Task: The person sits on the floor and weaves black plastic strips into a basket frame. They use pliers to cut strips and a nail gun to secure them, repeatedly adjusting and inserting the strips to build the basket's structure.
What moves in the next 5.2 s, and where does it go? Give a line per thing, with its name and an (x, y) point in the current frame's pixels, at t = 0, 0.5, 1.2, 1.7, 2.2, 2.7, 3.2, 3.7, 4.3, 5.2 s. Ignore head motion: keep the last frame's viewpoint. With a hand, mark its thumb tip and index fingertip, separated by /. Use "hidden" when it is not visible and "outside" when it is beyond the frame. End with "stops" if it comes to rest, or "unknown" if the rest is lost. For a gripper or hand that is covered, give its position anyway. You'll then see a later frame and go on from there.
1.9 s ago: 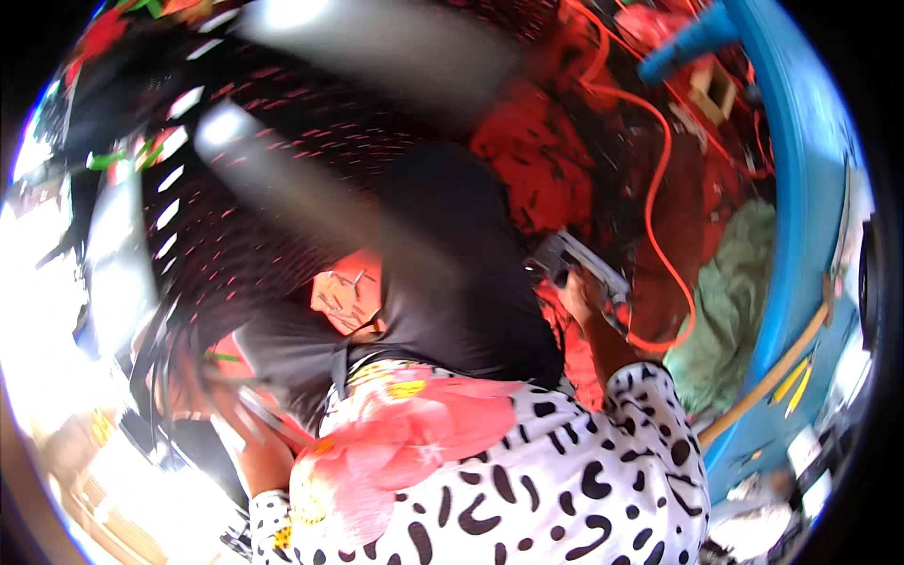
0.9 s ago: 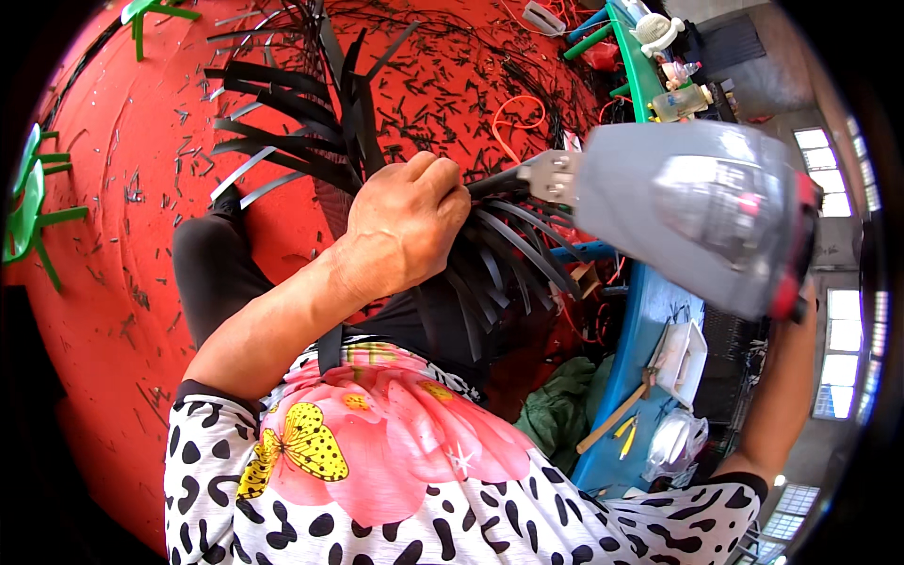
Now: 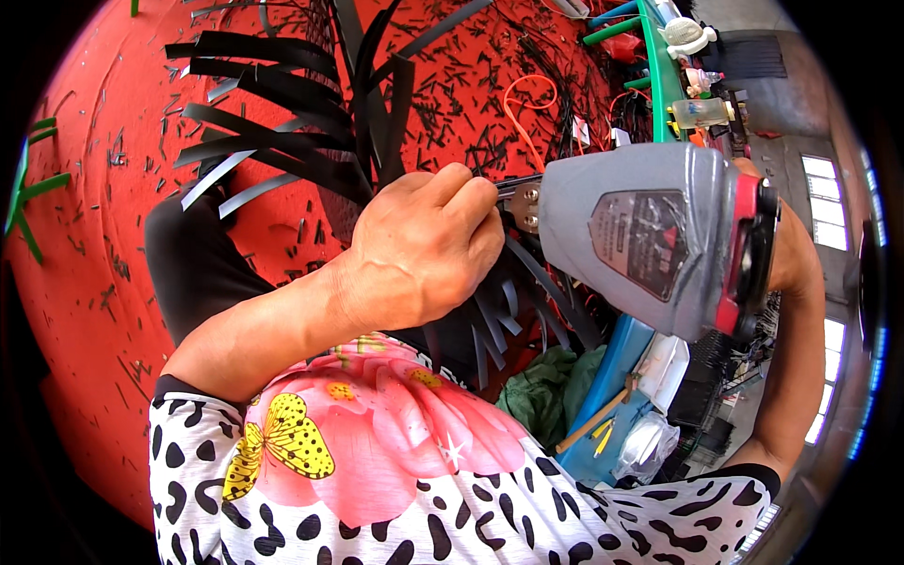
black woven basket frame: (381, 162) (378, 167) (384, 164) (448, 195) (489, 177) (494, 169) (473, 160) (493, 169) (477, 194) (458, 208)
gray pneumatic nail gun: (650, 240) (658, 260) (645, 270) (762, 311) (725, 395) (729, 355) (704, 291) (689, 323) (689, 323) hidden
yellow-handled cutting pliers: (605, 432) (605, 432) (605, 432) (605, 432) (605, 432) (605, 432) (605, 432) (605, 432) (594, 448) (763, 431)
left hand: (467, 241)/(481, 220) (466, 243)/(486, 221) (472, 243)/(487, 221) (467, 223)/(486, 215) (451, 208)/(485, 195) (430, 203)/(466, 186) (402, 210)/(440, 186) (404, 199)/(444, 168) (452, 221)/(483, 203) (519, 190)/(531, 164)
right hand: (694, 271)/(693, 206) (701, 275)/(694, 213) (692, 286)/(673, 228) (705, 308)/(712, 281) (625, 331)/(627, 322) (669, 307)/(669, 304) (653, 281)/(663, 276) (633, 418)/(634, 421) (592, 437)/(598, 441) (722, 409)/(700, 275)

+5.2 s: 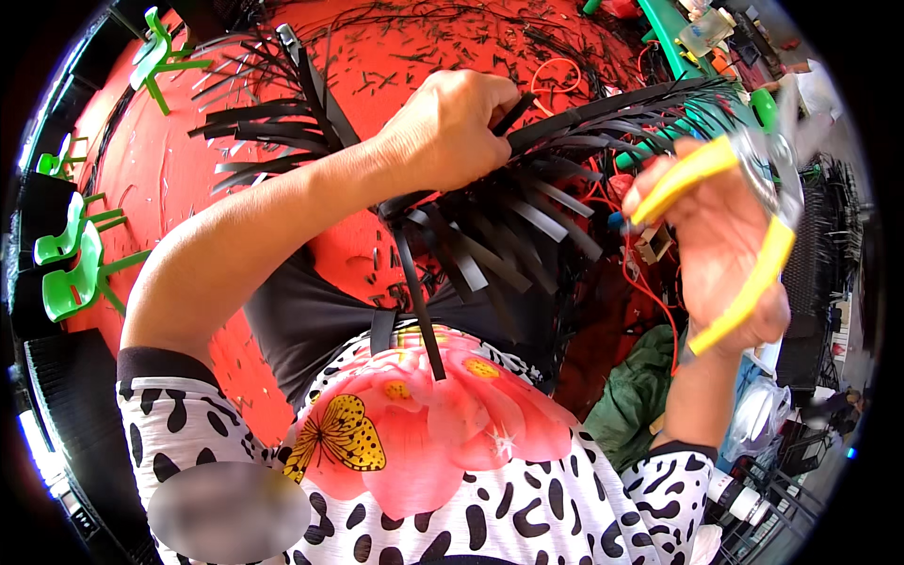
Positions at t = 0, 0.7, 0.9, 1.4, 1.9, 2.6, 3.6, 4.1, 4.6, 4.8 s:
black woven basket frame: (480, 191) (459, 206) (455, 210) (455, 209) (455, 208) (443, 201) (468, 194) stops
yellow-handled cutting pliers: (742, 212) (536, 196) (520, 206) (503, 201) (527, 204) (638, 266) (533, 148) (522, 149) stops
left hand: (494, 146)/(496, 121) (491, 141)/(490, 137) (492, 141)/(488, 137) (497, 145)/(490, 138) (497, 129)/(487, 125) (192, 235)/(191, 223) (427, 256)/(423, 173) stops
right hand: (766, 290)/(676, 142) (565, 244)/(593, 195) (549, 246)/(578, 197) (518, 242)/(551, 196) (543, 238)/(561, 192) (637, 304)/(661, 225) (580, 162)/(558, 103) (571, 165)/(548, 104) (567, 164)/(542, 107) (573, 164)/(549, 110)

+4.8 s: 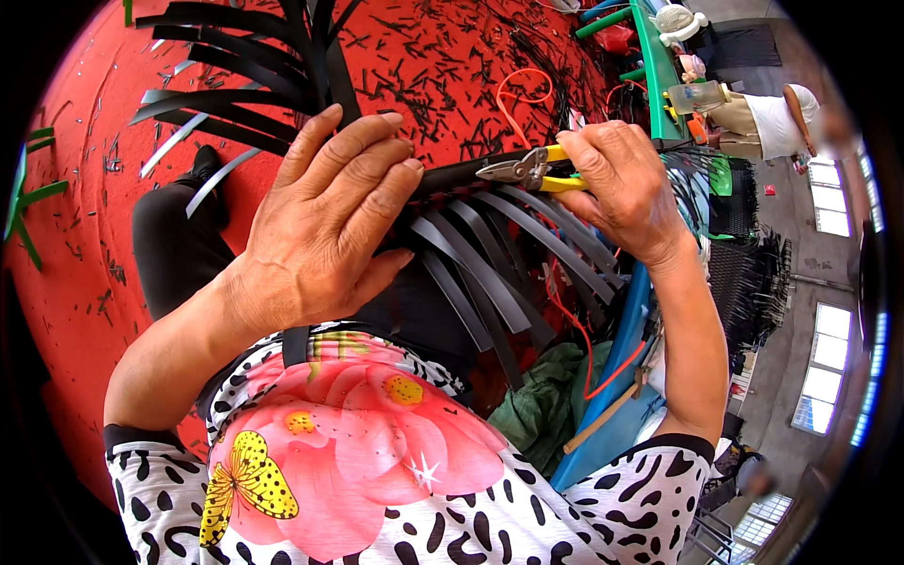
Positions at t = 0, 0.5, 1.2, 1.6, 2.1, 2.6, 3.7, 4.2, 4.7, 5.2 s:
black woven basket frame: (438, 192) (415, 193) (398, 174) (405, 177) (408, 175) (396, 167) (473, 174) (455, 159) (378, 126) (349, 121)
yellow-handled cutting pliers: (541, 168) (706, 276) (596, 326) (572, 314) (552, 319) (540, 336) (624, 417) (614, 433) stops
left hand: (382, 258)/(418, 165) (351, 249)/(380, 181) (332, 201)/(339, 192) (344, 196)/(355, 189) (331, 224)/(358, 171) (276, 225)/(296, 202) (368, 198)/(426, 134) (371, 192)/(431, 128) (165, 75)/(192, 37) (124, 74)/(137, 55)
right hand: (564, 191)/(567, 132) (702, 284)/(710, 253) (606, 315)/(602, 306) (583, 303)/(578, 293) (568, 303)/(563, 295) (555, 316)/(552, 312) (627, 406)/(630, 418) (640, 367)/(653, 370) (608, 223)/(638, 216) (582, 201)/(600, 183)

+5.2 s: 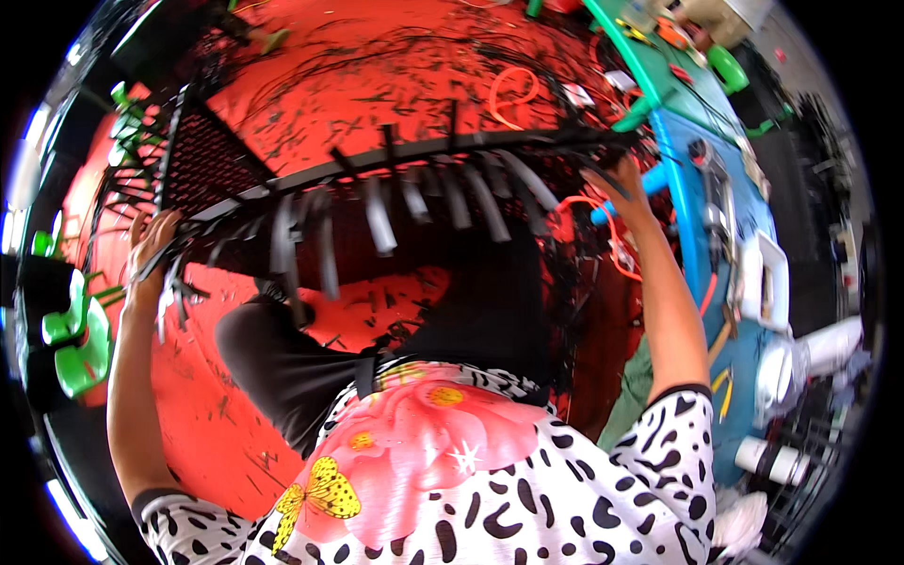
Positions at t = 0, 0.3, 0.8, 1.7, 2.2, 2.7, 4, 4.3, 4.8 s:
black woven basket frame: (353, 205) (391, 195) (378, 249) (369, 218) (358, 224) (393, 231) (333, 241) stops
short black plastic strip: hidden hidden hidden (758, 344) (744, 352) hidden (381, 262) (387, 266) (391, 267)
left hand: (170, 237)/(173, 222) (149, 261)/(152, 240) (175, 312)/(167, 288) (213, 294)/(215, 270) (202, 275)/(195, 264) (230, 308)/(242, 277) (364, 291)/(363, 264) (368, 291)/(375, 265) (366, 294)/(374, 267)
right hand: (583, 171)/(592, 145) (553, 134)/(571, 110) (578, 195)/(579, 181) (759, 349)/(760, 346) (743, 355)/(746, 346) (744, 358)/(746, 356) (407, 259)/(393, 255) (411, 270)/(396, 262) (416, 271)/(403, 263)

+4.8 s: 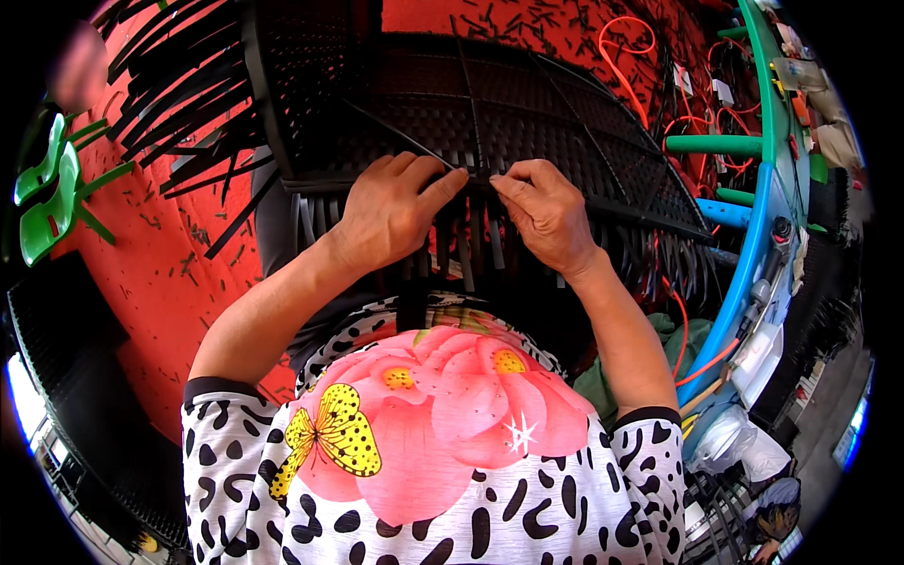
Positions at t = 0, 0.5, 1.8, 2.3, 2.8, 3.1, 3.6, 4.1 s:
black woven basket frame: (417, 120) (513, 126) (451, 134) (436, 132) (417, 131) (416, 135) (418, 142) (422, 134)
gray pneumatic nail gun: (775, 261) (775, 261) (770, 263) (715, 153) (580, 132) (571, 136) (559, 125) (602, 145)
short black plastic strip: (477, 179) (455, 179) (470, 193) (481, 190) (486, 192) (485, 193) (483, 195) (490, 190)
left hand: (431, 200)/(460, 173) (417, 191)/(444, 170) (426, 205)/(447, 184) (435, 205)/(458, 183) (450, 219)/(464, 189) (450, 219)/(466, 190) (447, 219)/(464, 190) (444, 208)/(460, 171)
right hand: (506, 197)/(499, 182) (483, 196)/(481, 188) (761, 259)/(763, 269) (741, 230)/(731, 205) (659, 207)/(615, 174) (654, 204)/(609, 169) (646, 181)/(607, 159) (670, 225)/(655, 205)

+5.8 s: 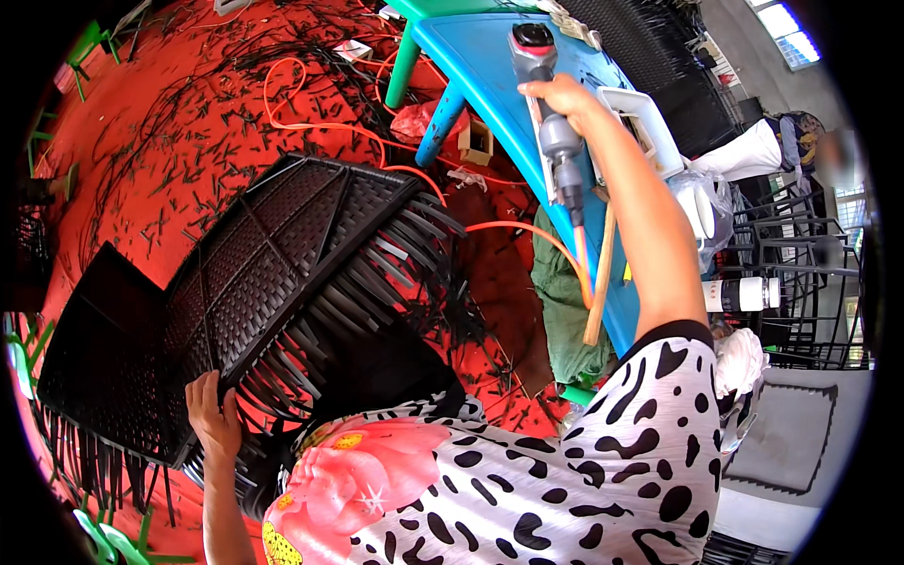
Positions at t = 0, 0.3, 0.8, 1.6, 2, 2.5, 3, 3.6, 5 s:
black woven basket frame: (233, 290) (239, 291) (247, 288) (186, 360) (181, 363) (182, 359) (196, 339) (232, 324) (109, 319)
gray pneumatic nail gun: (548, 106) (526, 80) (538, 96) stops
yellow-handled cutting pliers: (641, 269) (641, 269) (641, 269) (257, 411) (235, 415) (230, 412) (318, 321) (466, 186) hidden
left hand: (225, 392)/(214, 371) (228, 394)/(218, 373) (226, 391)/(215, 371) (232, 376)/(216, 354) (233, 376)/(218, 359) (234, 377)/(222, 363) (169, 317)/(159, 301) (206, 303)/(202, 311) unknown
right hand: (519, 96)/(530, 104) (514, 96)/(543, 88) (644, 203)/(662, 207) (323, 385)/(317, 339) (274, 397)/(285, 366) (282, 398)/(277, 356) (390, 322)/(377, 267) (496, 184)/(487, 185) (443, 211)/(448, 193)

